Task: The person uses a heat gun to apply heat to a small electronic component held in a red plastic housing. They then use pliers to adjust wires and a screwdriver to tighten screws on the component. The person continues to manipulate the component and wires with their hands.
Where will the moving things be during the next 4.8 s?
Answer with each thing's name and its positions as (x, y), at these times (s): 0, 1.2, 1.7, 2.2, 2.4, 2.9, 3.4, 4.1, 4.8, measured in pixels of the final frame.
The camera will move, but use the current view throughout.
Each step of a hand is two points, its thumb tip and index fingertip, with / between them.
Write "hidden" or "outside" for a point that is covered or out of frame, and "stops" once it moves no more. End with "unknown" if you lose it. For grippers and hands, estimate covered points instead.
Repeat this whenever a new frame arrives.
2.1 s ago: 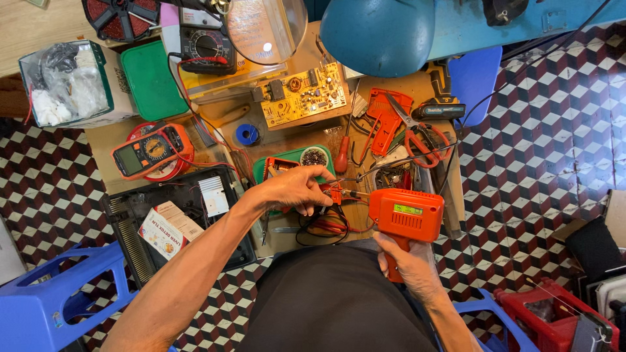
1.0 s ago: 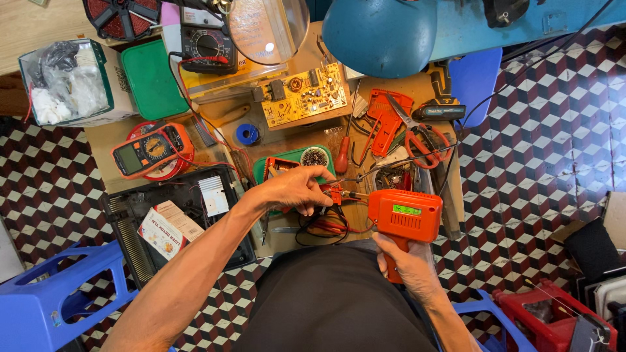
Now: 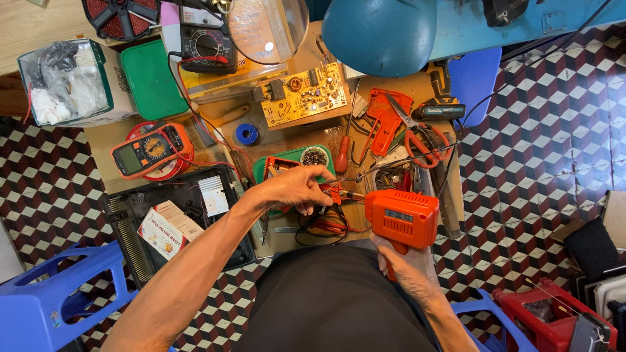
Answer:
orange soldering gun: (402, 220) (401, 220) (402, 220) (403, 220) (404, 220) (430, 220) (458, 220) (445, 223) (402, 212)
right hand: (374, 240)/(376, 241) (374, 240)/(374, 239) (374, 240)/(375, 240) (375, 239)/(376, 238) (376, 239)/(377, 239) (399, 234)/(393, 235) (427, 231)/(421, 224) (429, 238)/(417, 238) (394, 228)/(388, 235)

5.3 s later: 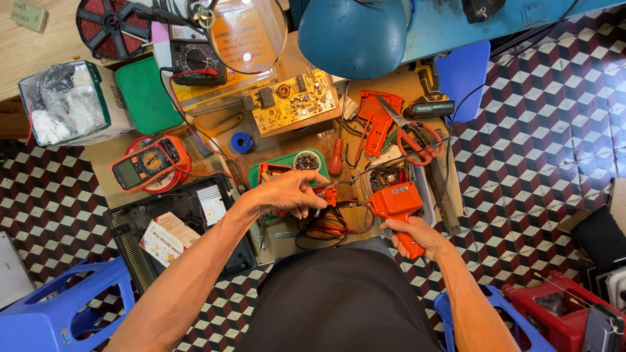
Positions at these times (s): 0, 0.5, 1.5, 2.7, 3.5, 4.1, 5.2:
orange soldering gun: (397, 205) (395, 199) (401, 189) stops
open red housing with transformer: (275, 172) (275, 172) (276, 172) (278, 189) stops
left hand: (324, 204)/(327, 185) (325, 204)/(328, 185) (325, 204)/(328, 184) (314, 210)/(304, 197) (309, 211)/(304, 206) (306, 208)/(302, 199) (303, 208)/(301, 191)
right hand: (389, 220)/(383, 228) (388, 215)/(381, 221) (359, 172)/(354, 183) (359, 177)/(354, 184) (331, 191)/(331, 183) (338, 191)/(340, 181) (317, 206)/(317, 194)

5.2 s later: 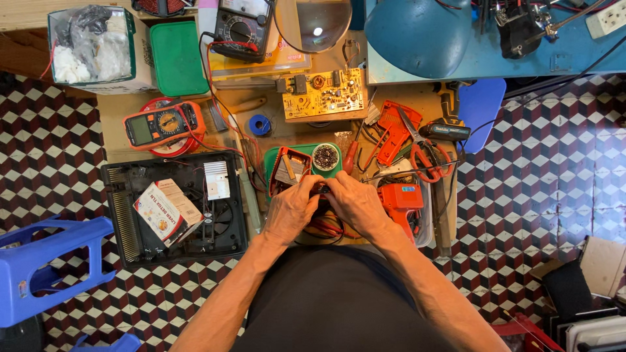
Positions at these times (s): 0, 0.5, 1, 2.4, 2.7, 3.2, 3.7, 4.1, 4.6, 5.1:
small black switch: (323, 188) (328, 189) (330, 187) (332, 184) (333, 184) (334, 182) (325, 181) stops
left hand: (315, 196)/(318, 178) (314, 220)/(317, 215) (306, 207)/(311, 205) (311, 198)/(313, 201) (312, 196)/(314, 199) (314, 223)/(310, 218) (295, 211)/(291, 206) (305, 202)/(303, 191) (307, 198)/(302, 196) (311, 201)/(303, 197)

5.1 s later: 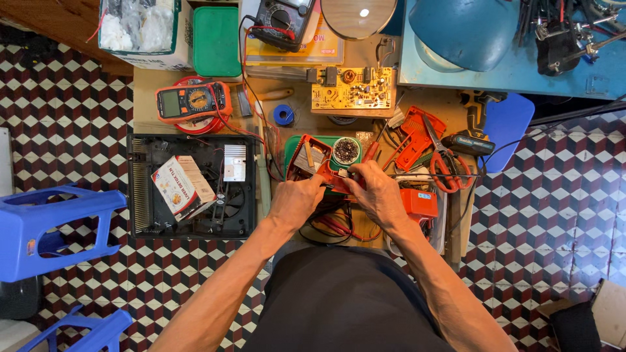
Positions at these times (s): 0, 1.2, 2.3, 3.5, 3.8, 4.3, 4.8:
black power cord: (417, 175) (415, 183) (407, 174) (427, 181) (430, 184) (426, 193) (424, 193)
left hand: (325, 190)/(318, 185) (326, 229)/(321, 222) (321, 214)/(325, 214) (330, 199)/(336, 198) (334, 193)/(340, 192) (331, 189)/(337, 191) (329, 187)/(332, 189)
right hand: (346, 181)/(352, 169) (344, 183)/(348, 172) (423, 175)/(418, 174) (371, 183)/(370, 176) (368, 186)/(370, 179) (362, 195)/(364, 187) (359, 197)/(366, 195)

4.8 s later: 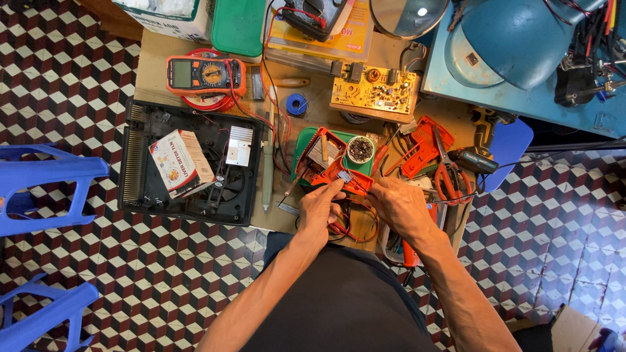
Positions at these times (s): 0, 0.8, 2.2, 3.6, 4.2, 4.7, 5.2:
black power cord: (434, 202) (430, 199) (429, 201) (436, 197) (458, 197) (442, 197) (442, 197)
left hand: (339, 182)/(340, 185) (339, 181)/(340, 185) (334, 182)/(338, 186) (355, 210)/(349, 193) (308, 209)/(305, 200) (341, 218)/(340, 209) (328, 217)/(330, 211)
right hand: (368, 197)/(376, 196) (363, 193)/(371, 188) (360, 188)/(363, 185) (376, 183)/(377, 180) (407, 178)/(404, 171) (460, 216)/(452, 220) (452, 180)/(466, 175)

